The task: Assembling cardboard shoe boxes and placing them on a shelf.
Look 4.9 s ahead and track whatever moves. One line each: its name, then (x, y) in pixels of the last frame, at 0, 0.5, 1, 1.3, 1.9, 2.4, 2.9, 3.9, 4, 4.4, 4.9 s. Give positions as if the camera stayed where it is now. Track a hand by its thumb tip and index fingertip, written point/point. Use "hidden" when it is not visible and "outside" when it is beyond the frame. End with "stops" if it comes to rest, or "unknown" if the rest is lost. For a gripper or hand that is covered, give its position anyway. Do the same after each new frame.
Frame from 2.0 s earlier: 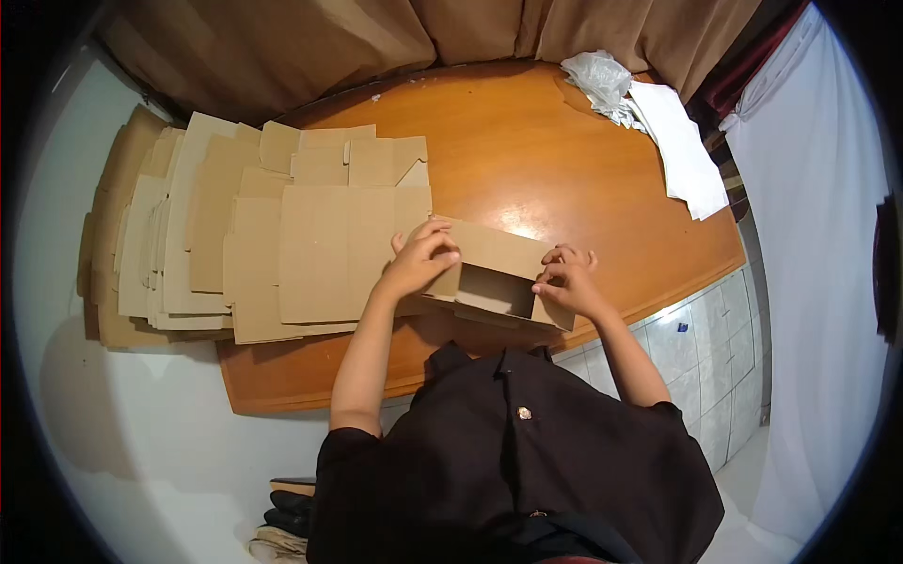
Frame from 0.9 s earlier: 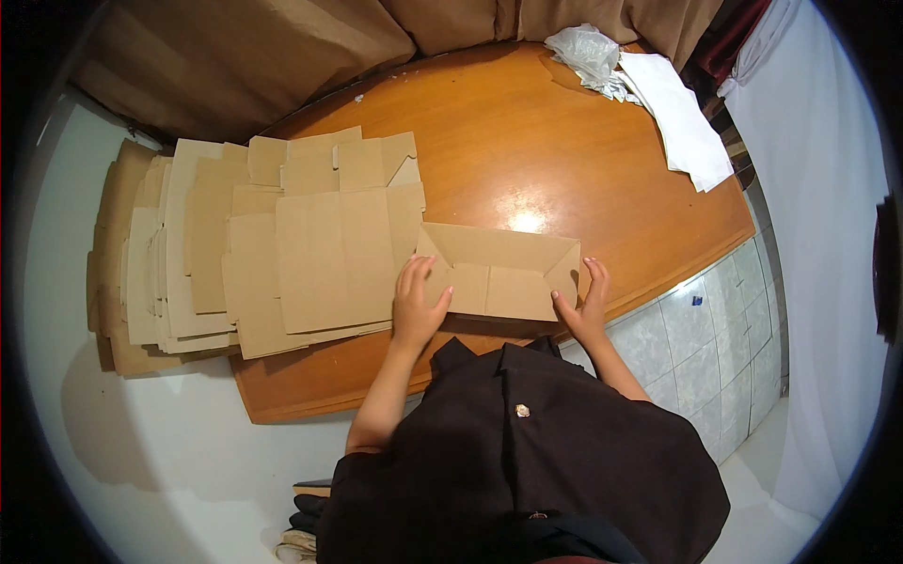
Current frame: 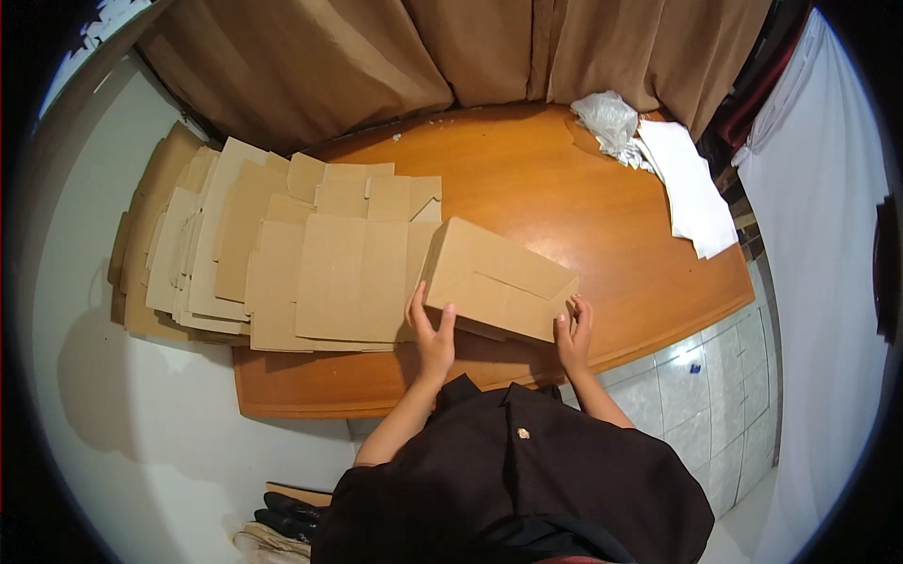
brown cardboard shoe box: (498, 282) (604, 261) (586, 262) (575, 257) (558, 265) (543, 267) (568, 236) stops
left hand: (447, 305)/(424, 286) (598, 314)/(607, 308) (589, 316)/(595, 275) (558, 280)/(562, 266) (520, 195)/(512, 167) (496, 319)/(488, 300) (529, 299)/(523, 286) (524, 302)/(521, 287) (521, 299)/(519, 284) (532, 281)/(527, 261) (585, 252)/(587, 232)
right hand: (559, 318)/(571, 300) (678, 267)/(672, 240) (639, 286)/(639, 256) (631, 283)/(631, 256) (613, 306)/(622, 276) (585, 322)/(596, 279) (650, 258)/(653, 245) (685, 234)/(686, 231) (690, 229)/(690, 225) (696, 226)/(701, 220) (729, 193)/(728, 187)

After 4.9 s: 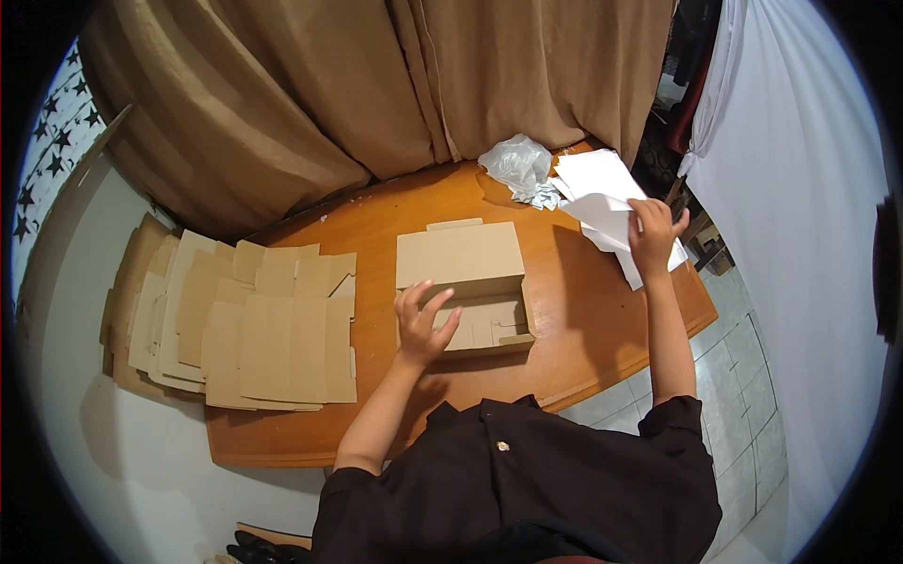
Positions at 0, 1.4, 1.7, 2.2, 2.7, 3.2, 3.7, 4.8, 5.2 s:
white paper sheet: (610, 220) (462, 293) (471, 296) (466, 303) (472, 318) stops
left hand: (457, 313)/(448, 294) (406, 238)/(401, 235) (418, 254)/(403, 245) (486, 327)/(503, 309) (485, 344)/(504, 331) (483, 330)/(486, 329) (451, 317)/(458, 298) (422, 360)/(417, 347) (423, 359)/(422, 352)
right hand: (635, 214)/(631, 207) (517, 333)/(527, 339) (517, 340)/(532, 349) (535, 335)/(550, 320) (556, 338)/(564, 329) (544, 333)/(551, 320) (510, 316)/(530, 284) (530, 233)/(533, 227) (514, 249)/(531, 231)

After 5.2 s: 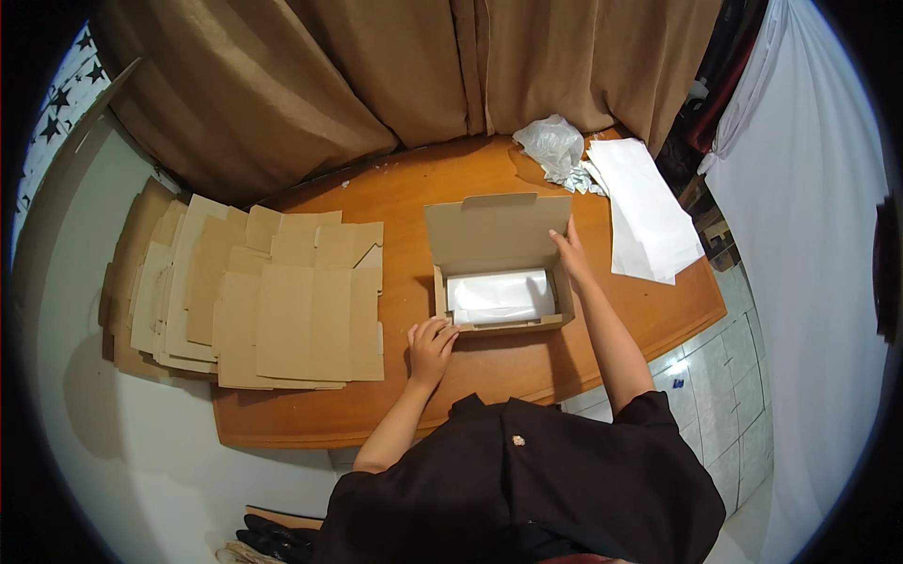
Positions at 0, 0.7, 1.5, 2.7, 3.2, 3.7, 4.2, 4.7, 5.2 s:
brown cardboard shoe box: (501, 274) (493, 278) (493, 278) (510, 306) (511, 302) (509, 302) (477, 295) (452, 333) (385, 511)
small silica gel packet: hidden (571, 186) (535, 247) hidden hidden hidden hidden hidden hidden
left hand: (454, 337)/(454, 330) (470, 342)/(465, 337) (468, 352)/(467, 349) (474, 351)/(427, 341) (491, 337)/(453, 318) (483, 351)/(472, 332) (448, 345)/(421, 334) (461, 375)/(434, 369) (459, 553)/(419, 553)
right hand: (551, 231)/(566, 214) (570, 192)/(571, 184) (547, 245)/(544, 238) (561, 289)/(595, 256) (551, 327)/(584, 283) (558, 337)/(560, 311) (550, 280)/(550, 262) (526, 349)/(513, 333) (500, 487)/(462, 468)

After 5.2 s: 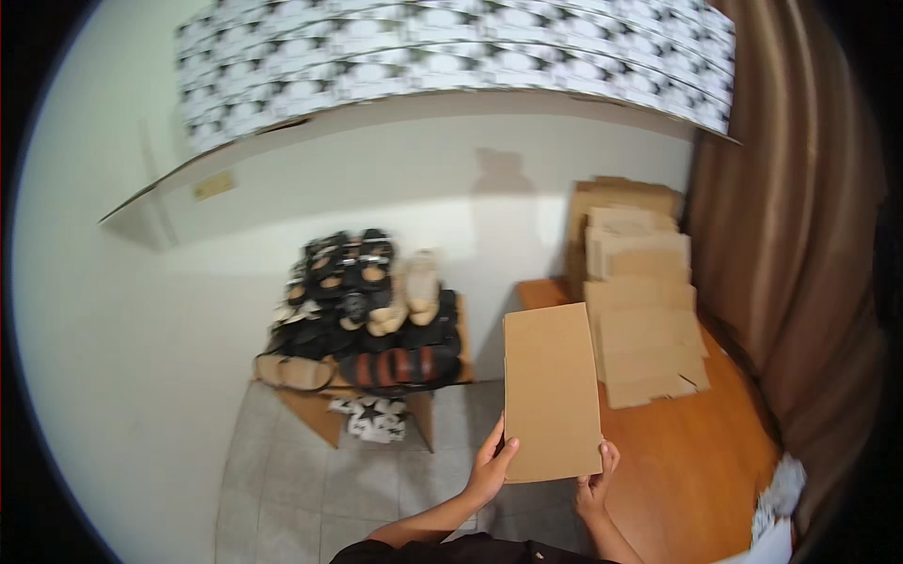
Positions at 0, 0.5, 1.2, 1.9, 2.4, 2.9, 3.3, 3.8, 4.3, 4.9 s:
brown cardboard shoe box: (552, 392) (297, 378) (130, 255) (149, 176) (167, 156) (166, 158) (189, 144) (195, 141) (179, 149) hidden
left hand: (514, 441)/(505, 414) (297, 460)/(269, 413) (137, 331)/(118, 289) (126, 180)/(121, 173) (180, 172)/(176, 155) (187, 204)/(179, 189) (176, 138)/(173, 133) (178, 139)/(173, 127) (238, 299)/(241, 286) (444, 448)/(458, 441)
right hand: (575, 475)/(599, 443) (361, 460)/(359, 431) (168, 311)/(156, 285) (159, 198)/(154, 172) (189, 190)/(187, 170) (206, 228)/(209, 210) (232, 245)/(234, 232) (233, 252)/(235, 238) (295, 322)/(299, 306) (478, 480)/(492, 475)

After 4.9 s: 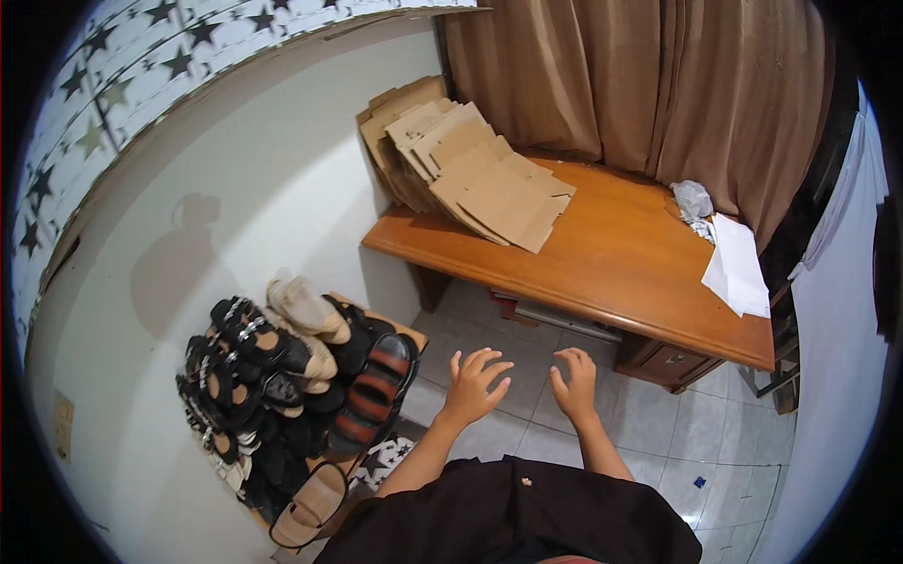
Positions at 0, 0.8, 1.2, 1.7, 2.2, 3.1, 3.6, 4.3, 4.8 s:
brown cardboard shoe box: (516, 203) (515, 190) (515, 189) (520, 155) (552, 147) (548, 173) (544, 173) (558, 200) (570, 218)
left hand: (508, 386)/(510, 369) (522, 270)/(528, 255) (524, 267)/(538, 241) (536, 222)/(538, 219) (493, 154)/(494, 157) (490, 149)/(492, 154) (490, 168)/(489, 174) (504, 174)/(517, 193) (523, 185)/(521, 202)
right hand: (554, 372)/(558, 358) (567, 288)/(574, 272) (583, 275)/(592, 263) (579, 253)/(586, 241) (608, 219)/(607, 224) (613, 202)/(595, 210) (607, 193)/(591, 204) (601, 226)/(605, 224) (616, 259)/(623, 249)

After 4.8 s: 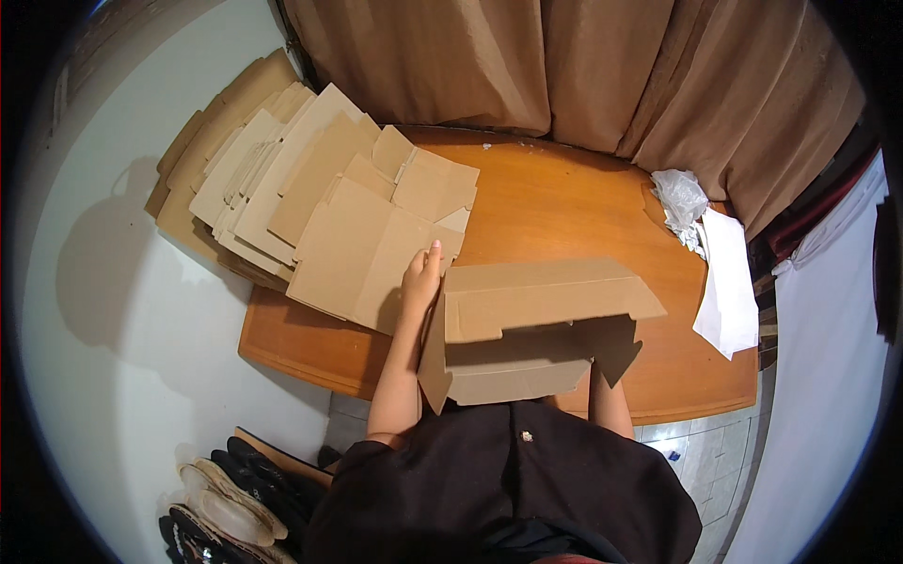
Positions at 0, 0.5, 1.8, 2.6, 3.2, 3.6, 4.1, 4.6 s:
brown cardboard shoe box: (529, 329) (518, 317) (479, 320) (553, 331) (585, 324) (591, 324) (608, 333) (612, 348)
left hand: (437, 244)/(438, 261) (413, 238)/(417, 254) (403, 279)/(409, 264) (469, 277)/(480, 279) (497, 274)/(486, 263) (574, 311)/(578, 289) (585, 354)/(601, 297) (599, 375)/(606, 350)
right hand: (588, 322)/(598, 302) (582, 317)/(591, 297) (554, 310)/(563, 294) (618, 331)/(623, 320) (644, 346)/(660, 315) (640, 356)/(651, 312) (663, 354)/(675, 311) (660, 360)/(662, 331)

